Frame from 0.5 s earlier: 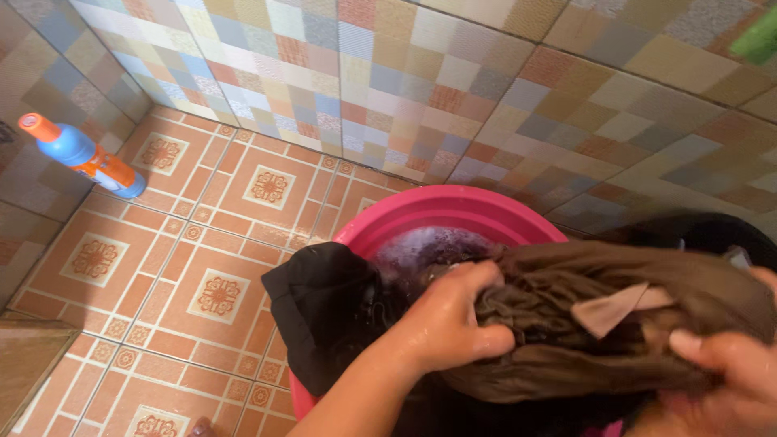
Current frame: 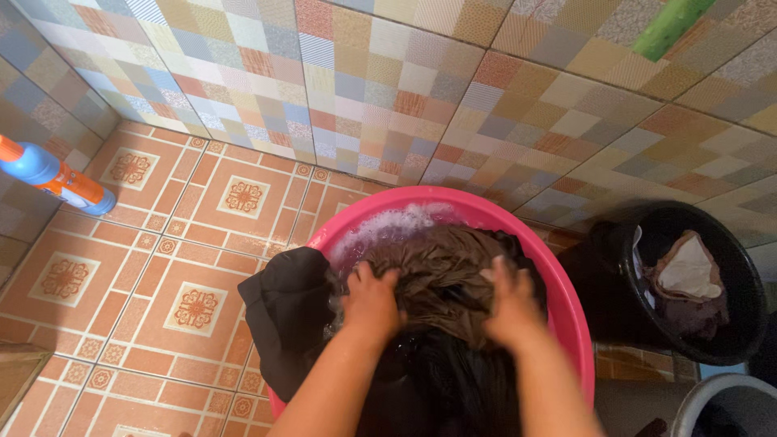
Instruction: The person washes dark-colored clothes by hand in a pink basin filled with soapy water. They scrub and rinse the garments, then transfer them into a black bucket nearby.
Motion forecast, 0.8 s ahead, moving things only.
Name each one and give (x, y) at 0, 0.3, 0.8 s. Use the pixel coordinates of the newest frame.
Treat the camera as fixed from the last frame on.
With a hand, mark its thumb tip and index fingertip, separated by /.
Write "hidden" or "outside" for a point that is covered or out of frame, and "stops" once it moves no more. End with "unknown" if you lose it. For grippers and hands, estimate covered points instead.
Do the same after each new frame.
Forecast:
brown garment: (437, 277) (423, 268) (404, 265)
left hand: (402, 319)/(395, 273) (398, 340)/(390, 296) (392, 329)/(380, 292)
right hand: (488, 319)/(505, 257) (451, 299)/(453, 274) (437, 295)/(427, 270)

